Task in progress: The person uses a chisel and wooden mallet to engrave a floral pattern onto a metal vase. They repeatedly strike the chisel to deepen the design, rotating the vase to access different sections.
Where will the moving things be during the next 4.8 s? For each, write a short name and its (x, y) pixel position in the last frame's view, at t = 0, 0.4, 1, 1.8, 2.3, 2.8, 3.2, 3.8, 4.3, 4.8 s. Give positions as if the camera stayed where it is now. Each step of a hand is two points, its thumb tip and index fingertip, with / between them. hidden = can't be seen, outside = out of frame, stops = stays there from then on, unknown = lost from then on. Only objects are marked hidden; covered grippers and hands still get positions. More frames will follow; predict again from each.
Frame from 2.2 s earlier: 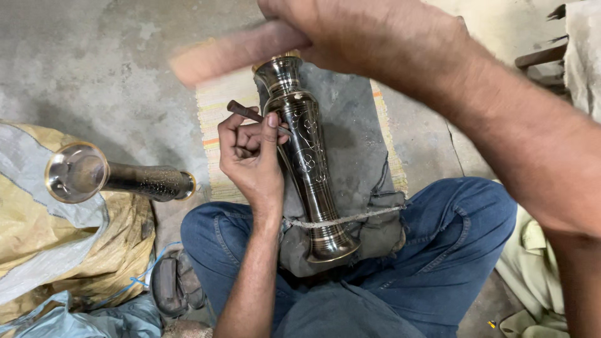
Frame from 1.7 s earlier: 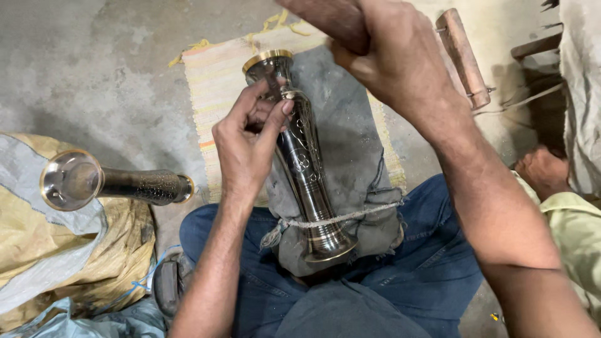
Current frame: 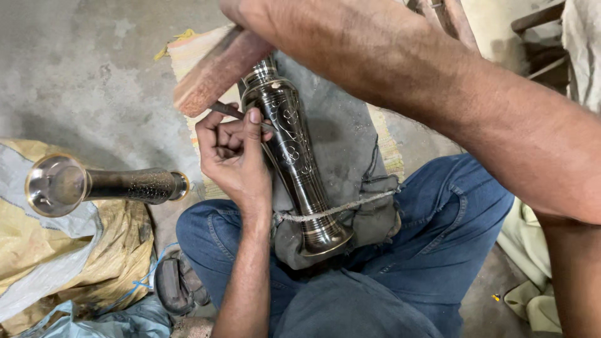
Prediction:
wooden mallet stick: (258, 42) (327, 59) (393, 75) (332, 67) (270, 58) (325, 38) (364, 76) (397, 96) (383, 94) (319, 20)
small metal chisel: (239, 115) (250, 98) (304, 95) (255, 100) (248, 124) (265, 96) (294, 88) (312, 107) (308, 105) (262, 107)
left hand: (253, 112)/(234, 106) (266, 106)/(248, 89) (300, 119)/(301, 87) (271, 112)/(254, 92) (263, 123)/(240, 123) (278, 108)/(260, 88) (297, 109)/(289, 81) (308, 129)/(313, 97) (306, 124)/(308, 95) (277, 118)/(259, 102)

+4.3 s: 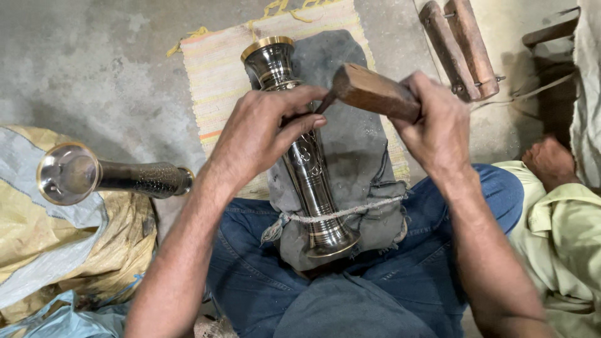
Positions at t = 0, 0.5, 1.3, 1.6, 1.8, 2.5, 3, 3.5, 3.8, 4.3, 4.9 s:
wooden mallet stick: (394, 100) (338, 24) (342, 35) (363, 65) (372, 73) (413, 131) (381, 262) (347, 191) (360, 16) (323, 22) (300, 25)
small metal chisel: (321, 107) (276, 106) (285, 100) (289, 104) (300, 101) (339, 126) (253, 85) (291, 111) (299, 103) (277, 115) (272, 114)
left hand: (318, 126)/(321, 97) (290, 118)/(273, 101) (296, 116)/(280, 92) (297, 116)/(284, 96) (306, 117)/(298, 95) (328, 145)/(342, 120) (268, 100)/(264, 77) (297, 121)/(287, 91) (306, 117)/(297, 90) (291, 118)/(279, 101) (285, 121)/(274, 100)
right hand: (392, 108)/(407, 95) (352, 47)/(354, 30) (343, 48)/(344, 17) (367, 76)/(377, 55) (373, 83)/(379, 58) (390, 141)/(408, 132) (360, 264)/(353, 232) (360, 198)/(339, 166) (360, 50)/(361, 11) (330, 40)/(331, 12) (309, 39)/(304, 17)

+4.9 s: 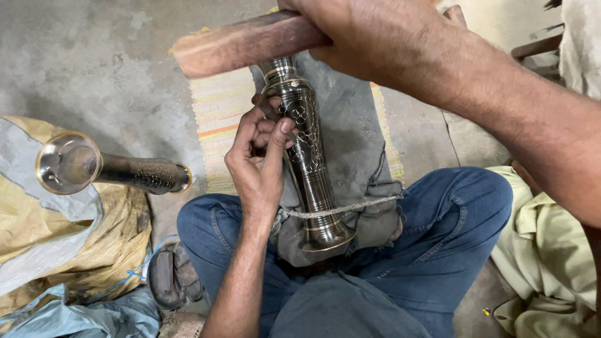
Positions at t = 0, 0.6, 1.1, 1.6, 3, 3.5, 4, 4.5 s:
wooden mallet stick: (305, 30) (295, 59) (329, 49) (385, 81) (315, 45) (316, 58) (372, 94) (396, 140)
small metal chisel: (273, 115) (263, 124) (265, 114) (312, 109) (265, 121) (277, 119) (304, 113) (329, 136)
left hand: (286, 122)/(275, 102) (276, 124)/(259, 116) (282, 122)/(266, 108) (310, 133)/(311, 106) (281, 130)/(265, 118) (288, 130)/(270, 113) (308, 129)/(298, 103) (319, 153)/(330, 128)
right hand: (314, 44)/(310, 23) (306, 44)/(294, 31) (323, 61)/(322, 24) (376, 111)/(389, 97) (323, 55)/(322, 39) (314, 67)/(309, 36) (370, 105)/(379, 80) (377, 154)/(390, 144)

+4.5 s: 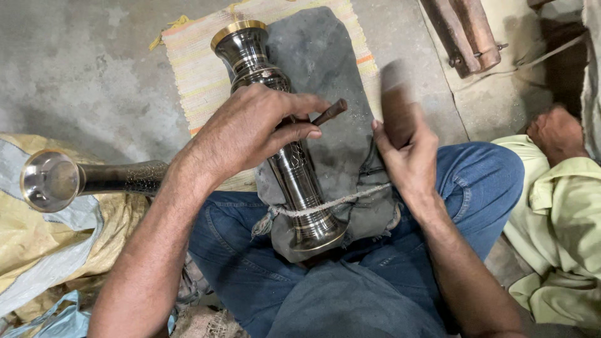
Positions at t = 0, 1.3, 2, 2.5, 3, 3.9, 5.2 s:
wooden mallet stick: (399, 113) (308, 38) (374, 110) (395, 113) (398, 133) (396, 69) (294, 82)
small metal chisel: (322, 117) (272, 109) (313, 107) (321, 113) (333, 132) (295, 106) (265, 142)
left hand: (313, 136)/(323, 109) (282, 122)/(263, 103) (312, 131)/(312, 102) (317, 138)/(320, 108) (321, 148)/(337, 126) (301, 129)/(298, 98) (277, 141)/(260, 143)
right hand: (379, 130)/(393, 118) (311, 50)/(314, 20) (370, 121)/(383, 99) (376, 122)/(395, 116) (387, 129)/(401, 123) (378, 90)/(404, 82) (291, 52)/(280, 36)

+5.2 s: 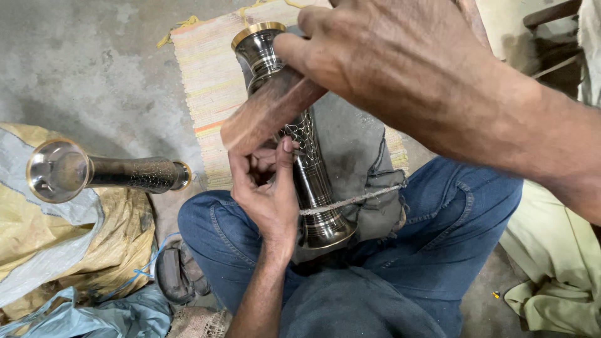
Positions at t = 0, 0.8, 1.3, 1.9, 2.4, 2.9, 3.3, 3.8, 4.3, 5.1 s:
wooden mallet stick: (310, 86) (355, 107) (350, 138) (385, 119) (415, 149) (435, 105) (377, 55) (348, 55) (306, 68) (313, 89)
small metal chisel: (272, 145) (267, 160) (263, 169) (325, 128) (344, 152) (331, 131) (305, 113) (287, 126) (278, 144) (280, 158)
left hand: (284, 144)/(267, 145) (291, 179)/(262, 174) (283, 170)/(264, 160) (323, 146)/(329, 116) (327, 167)/(344, 149) (324, 151)/(333, 124) (312, 136)/(301, 109) (299, 134)/(286, 117) (291, 148)/(278, 140) (293, 155)/(275, 160)
right hand: (309, 58)/(299, 42) (324, 111)/(341, 102) (350, 120)/(351, 106) (374, 132)/(384, 105) (401, 137)/(414, 134) (401, 123)/(411, 113) (376, 86)/(385, 71) (348, 61)/(347, 37) (304, 78)/(291, 52) (299, 70)/(275, 50)

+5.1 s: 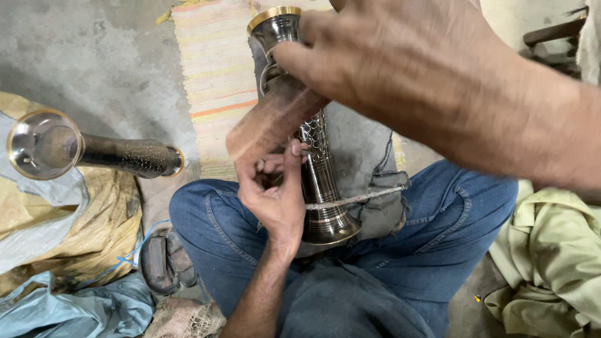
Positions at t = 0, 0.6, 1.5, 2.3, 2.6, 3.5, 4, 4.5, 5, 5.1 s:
wooden mallet stick: (329, 80) (344, 128) (388, 106) (428, 146) (414, 113) (349, 39) (319, 33) (266, 101) (305, 57) (297, 49)
small metal chisel: (280, 150) (291, 136) (308, 114) (351, 154) (330, 136) (287, 121) (281, 126) (274, 158) (261, 158) (243, 155)
left hand: (293, 147)/(274, 151) (299, 172)/(274, 171) (313, 138)/(312, 107) (335, 166)/(356, 146) (329, 152)/(339, 124) (300, 132)/(288, 109) (295, 134)/(282, 119) (286, 153)/(265, 164) (271, 152)/(249, 151) (256, 148)/(237, 149)
right hand: (316, 58)/(294, 34) (319, 110)/(337, 104) (379, 114)/(387, 88) (411, 114)/(430, 118) (413, 100)/(429, 94) (354, 62)/(349, 32) (328, 54)/(336, 40) (280, 71)/(275, 57) (299, 96)/(280, 28) (281, 104)/(285, 4)

